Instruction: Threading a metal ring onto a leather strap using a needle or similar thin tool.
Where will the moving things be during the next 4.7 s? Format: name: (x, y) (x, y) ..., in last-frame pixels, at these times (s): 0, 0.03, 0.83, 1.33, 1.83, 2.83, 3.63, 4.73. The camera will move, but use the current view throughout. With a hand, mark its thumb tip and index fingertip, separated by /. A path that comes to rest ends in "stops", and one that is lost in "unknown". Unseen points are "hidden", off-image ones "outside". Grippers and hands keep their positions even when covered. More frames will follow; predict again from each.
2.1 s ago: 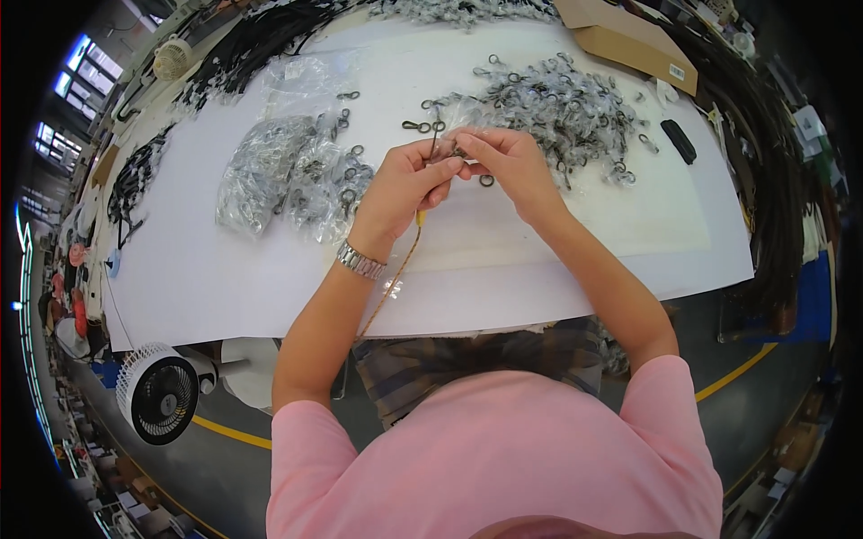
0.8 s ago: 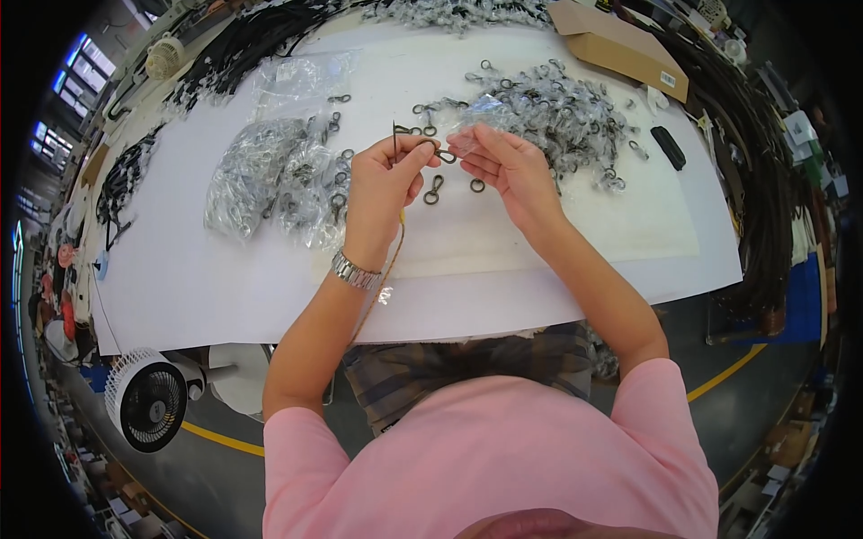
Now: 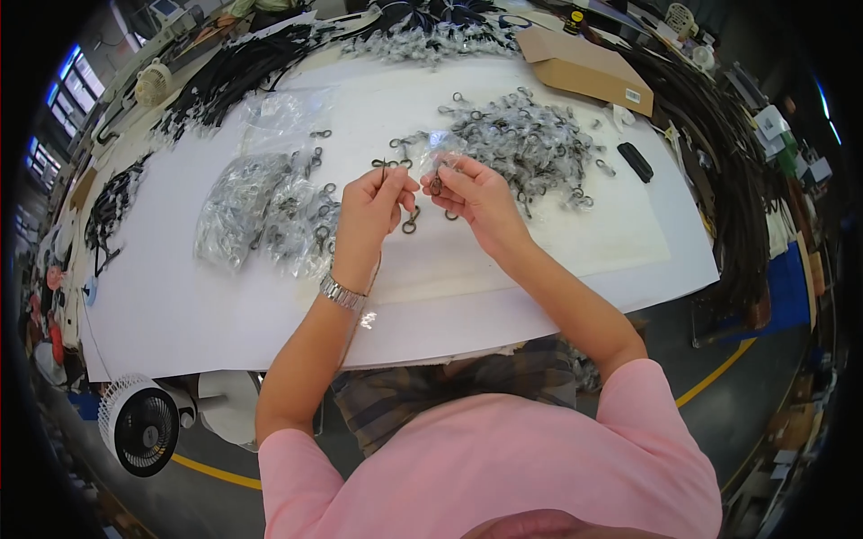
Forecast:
thin awl with yellow handle and cord: (383, 189) (380, 185) (385, 187) (378, 210) (404, 193) (318, 156) (385, 181) (401, 203)
dark metal swivel snap hook: (437, 181) (435, 183) (423, 197) (428, 180) (421, 181) hidden hidden hidden
small clear plastic sleeve: (436, 154) (431, 154) (408, 173) (416, 172) (420, 177) hidden hidden hidden
dark metal swivel snap hook: hidden hidden hidden hidden hidden (371, 191) (411, 208) (425, 178)
small clear plastic sleeve: hidden hidden hidden hidden hidden (378, 205) (411, 205) (431, 188)
left hand: (417, 176)/(419, 191) (412, 173)/(417, 188) (418, 182)/(418, 182) (404, 179)/(417, 178) (417, 188)/(432, 175) (324, 146)/(335, 142) (404, 181)/(390, 196) (427, 186)/(434, 196)
right hand: (444, 168)/(433, 161) (445, 167)/(434, 159) (435, 189)/(419, 205) (437, 181)/(430, 193) (434, 182)/(426, 193) (377, 199)/(384, 202) (415, 200)/(408, 209) (437, 152)/(408, 162)

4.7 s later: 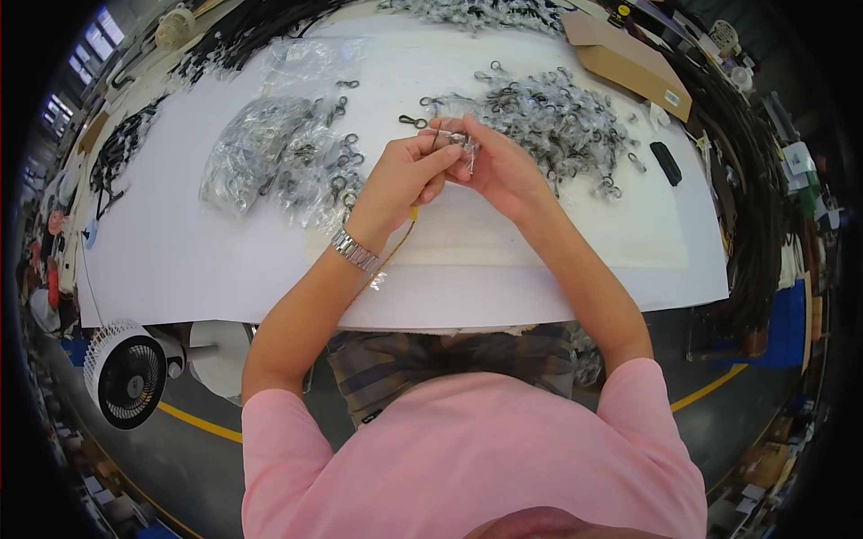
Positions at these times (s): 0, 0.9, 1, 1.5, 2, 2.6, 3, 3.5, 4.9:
thin awl with yellow handle and cord: (427, 162) (410, 140) (412, 139) (387, 143) (406, 147) (404, 146) (409, 147) (454, 168) (415, 151)
dark metal swivel snap hook: (456, 140) (433, 128) (435, 134) (435, 134) (454, 134) (450, 167) (456, 158) (482, 146) (455, 137)
small clear plastic sleeve: (461, 151) (464, 129) (466, 130) (461, 133) (459, 131) (449, 134) (439, 135) (481, 119) (455, 130)
left hand: (458, 148)/(463, 160) (439, 130)/(438, 133) (444, 137)/(437, 140) (425, 122)/(422, 127) (445, 140)/(440, 151) (442, 138)/(444, 148) (444, 137)/(439, 146) (488, 170)/(488, 176) (455, 152)/(450, 161)
right hand: (473, 116)/(439, 122) (488, 113)/(466, 122) (488, 112)/(467, 124) (483, 116)/(461, 128) (481, 120)/(455, 128) (451, 145)/(438, 130) (458, 141)/(443, 129) (486, 120)/(477, 109) (478, 118)/(456, 125)

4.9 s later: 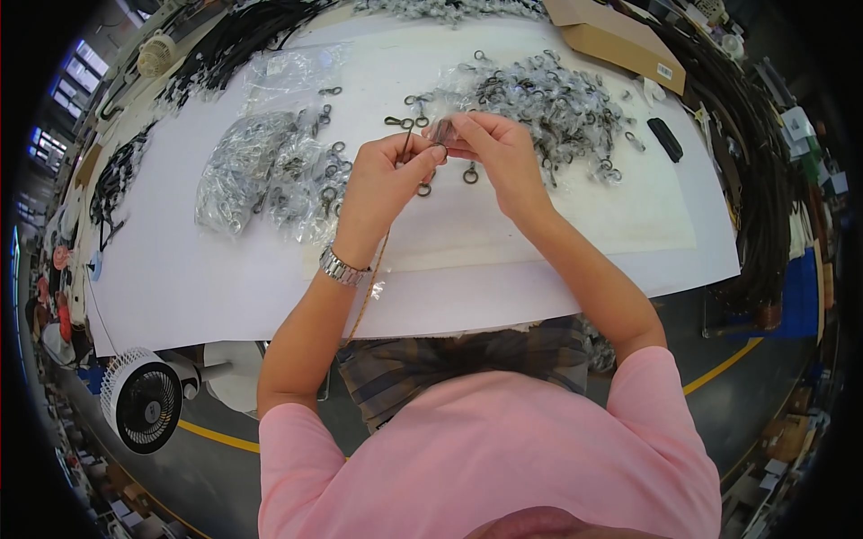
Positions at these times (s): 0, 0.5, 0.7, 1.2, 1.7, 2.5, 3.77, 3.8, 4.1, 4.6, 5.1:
thin awl with yellow handle and cord: (402, 154) (397, 153) (374, 147) (390, 146) (359, 146) (420, 147) (365, 140) (366, 138) (376, 144) (378, 128) (392, 128)
dark metal swivel snap hook: (441, 135) (439, 132) (437, 140) (433, 162) (427, 144) (431, 140) hidden hidden hidden hidden hidden
small clear plastic sleeve: (441, 128) (439, 113) (432, 110) (413, 123) (407, 126) (429, 138) hidden hidden hidden hidden hidden
small clear plastic sleeve: hidden hidden hidden hidden hidden hidden (383, 171) (385, 169) (402, 149) (404, 142) (415, 144)
left hand: (443, 150)/(439, 159) (439, 139)/(437, 152) (411, 126)/(414, 132) (428, 135)/(425, 139) (380, 119)/(391, 122) (417, 137)/(429, 123) (379, 139)/(368, 150) (382, 143)/(371, 155) (395, 153)/(390, 161) (402, 135)/(399, 142) (409, 131)/(412, 146)
right hand: (462, 113)/(442, 123) (449, 125)/(431, 133) (444, 126)/(429, 140) (439, 146)/(430, 165) (436, 145)/(426, 160) (438, 144)/(430, 159) (398, 155)/(399, 163) (399, 153)/(400, 161) (415, 126)/(409, 136) (415, 125)/(414, 133) (422, 131)/(420, 137)

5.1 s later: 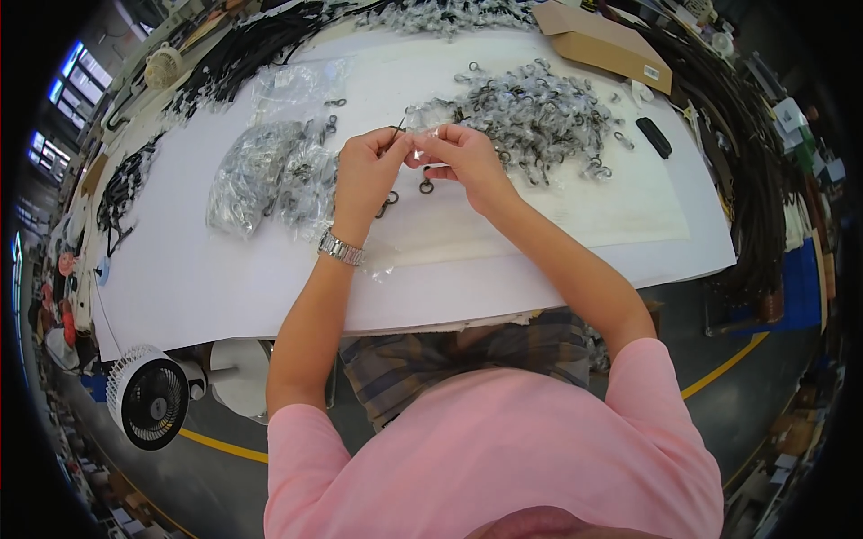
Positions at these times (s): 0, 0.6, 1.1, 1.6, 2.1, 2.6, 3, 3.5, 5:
thin awl with yellow handle and cord: (395, 133) (401, 131) (407, 170) (437, 175) (438, 182) (439, 178) (403, 148) (392, 151) (396, 158)
dark metal swivel snap hook: (428, 181) (428, 181) (428, 181) (448, 174) (436, 180) (435, 179) (445, 150) (435, 134) (436, 148)
small clear plastic sleeve: (417, 148) (439, 139) (453, 104) (486, 94) (473, 102) (474, 119) (462, 118) (450, 130) (429, 130)
left hand: (411, 136)/(414, 150) (422, 131)/(425, 145) (421, 184)/(399, 184) (444, 183)/(449, 166) (426, 186)/(431, 173) (427, 182)/(427, 175) (435, 144)/(430, 146) (429, 137)/(421, 142) (422, 134)/(426, 143)
right hand: (423, 135)/(421, 142) (451, 117)/(444, 122) (457, 111)/(455, 119) (488, 94)/(483, 102) (480, 99)/(477, 109) (482, 106)/(480, 114) (475, 106)/(471, 116) (465, 114)/(460, 129) (447, 131)/(437, 146)

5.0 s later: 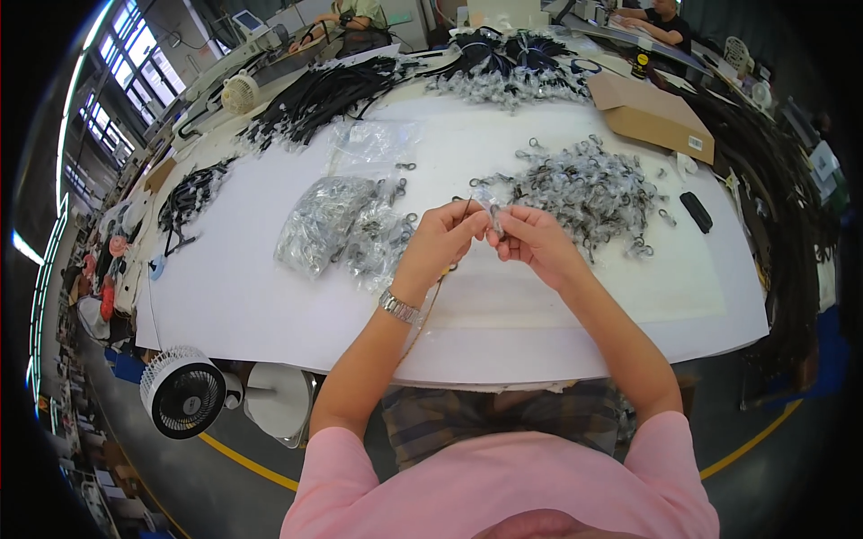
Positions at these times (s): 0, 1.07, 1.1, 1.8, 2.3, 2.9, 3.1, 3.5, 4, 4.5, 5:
thin awl with yellow handle and cord: (460, 229) (446, 226) (440, 225) (474, 246) (475, 249) (406, 204) (416, 188) (420, 192) (440, 197) (456, 211) (470, 213)
dark metal swivel snap hook: (496, 225) (464, 229) (465, 226) (482, 232) (482, 234) hidden hidden hidden hidden hidden hidden
small clear plastic sleeve: (491, 206) (465, 221) (466, 218) (485, 228) (483, 231) hidden hidden hidden hidden hidden hidden
dark metal swivel snap hook: hidden hidden hidden hidden hidden (449, 244) (449, 244) (449, 244) (458, 247) (479, 225) (499, 212)
small clear plastic sleeve: hidden hidden hidden hidden hidden (446, 248) (446, 248) (446, 248) (456, 248) (478, 227) (498, 217)
snap hook in clear sleeve: hidden hidden hidden hidden hidden (444, 269) (444, 269) (455, 268) (462, 270) stops
left hand: (484, 210)/(488, 218) (462, 214)/(465, 212) (458, 211)/(462, 209) (483, 230)/(494, 246) (484, 235)/(496, 243) (411, 180)/(423, 177) (424, 184)/(436, 183) (429, 189)/(440, 192) (453, 195)/(465, 200) (474, 216)/(472, 209) (488, 213)/(486, 228)
right hand: (507, 209)/(497, 221) (477, 238)/(483, 246) (478, 237)/(485, 245) (487, 247)/(497, 251) (497, 247)/(501, 244) (476, 253)/(467, 232) (461, 268)/(458, 263) (468, 266)/(472, 259) (476, 252)/(471, 242) (484, 230)/(483, 228) (512, 198)/(509, 203)

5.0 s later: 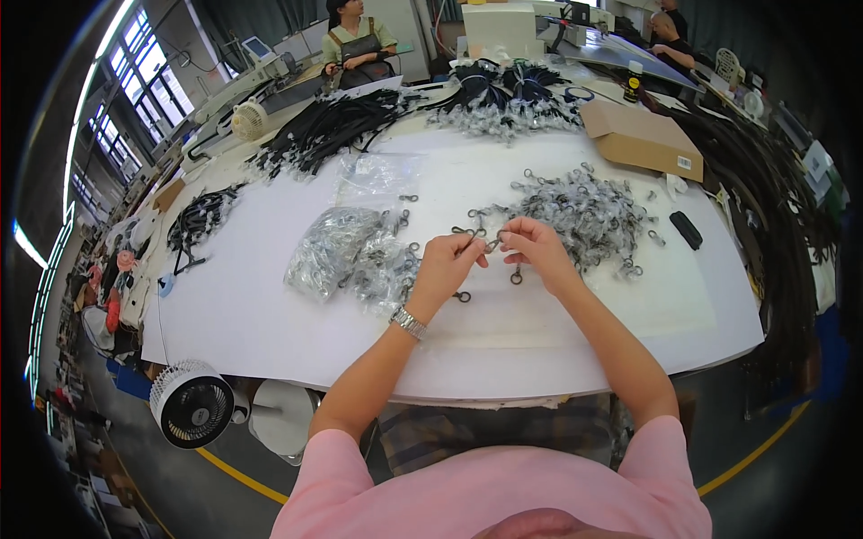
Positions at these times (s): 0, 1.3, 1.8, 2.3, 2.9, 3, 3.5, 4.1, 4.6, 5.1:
thin awl with yellow handle and cord: (467, 244) (463, 261) (472, 266) (475, 265) (479, 269) (478, 269) (468, 272) (474, 263) (471, 263) (469, 253)
left hand: (483, 243)/(482, 257) (488, 247)/(490, 256) (496, 257)/(500, 266) (485, 244)/(487, 254) (491, 250)/(492, 259) (491, 251)/(492, 260) (498, 256)/(505, 260) (500, 250)/(500, 259) (498, 252)/(501, 259) (494, 252)/(498, 251)
right hand: (506, 228)/(503, 233) (503, 233)/(503, 238) (508, 230)/(511, 238) (501, 232)/(492, 239) (514, 224)/(496, 228) (514, 223)/(495, 227) (502, 230)/(486, 235) (509, 231)/(495, 239) stops

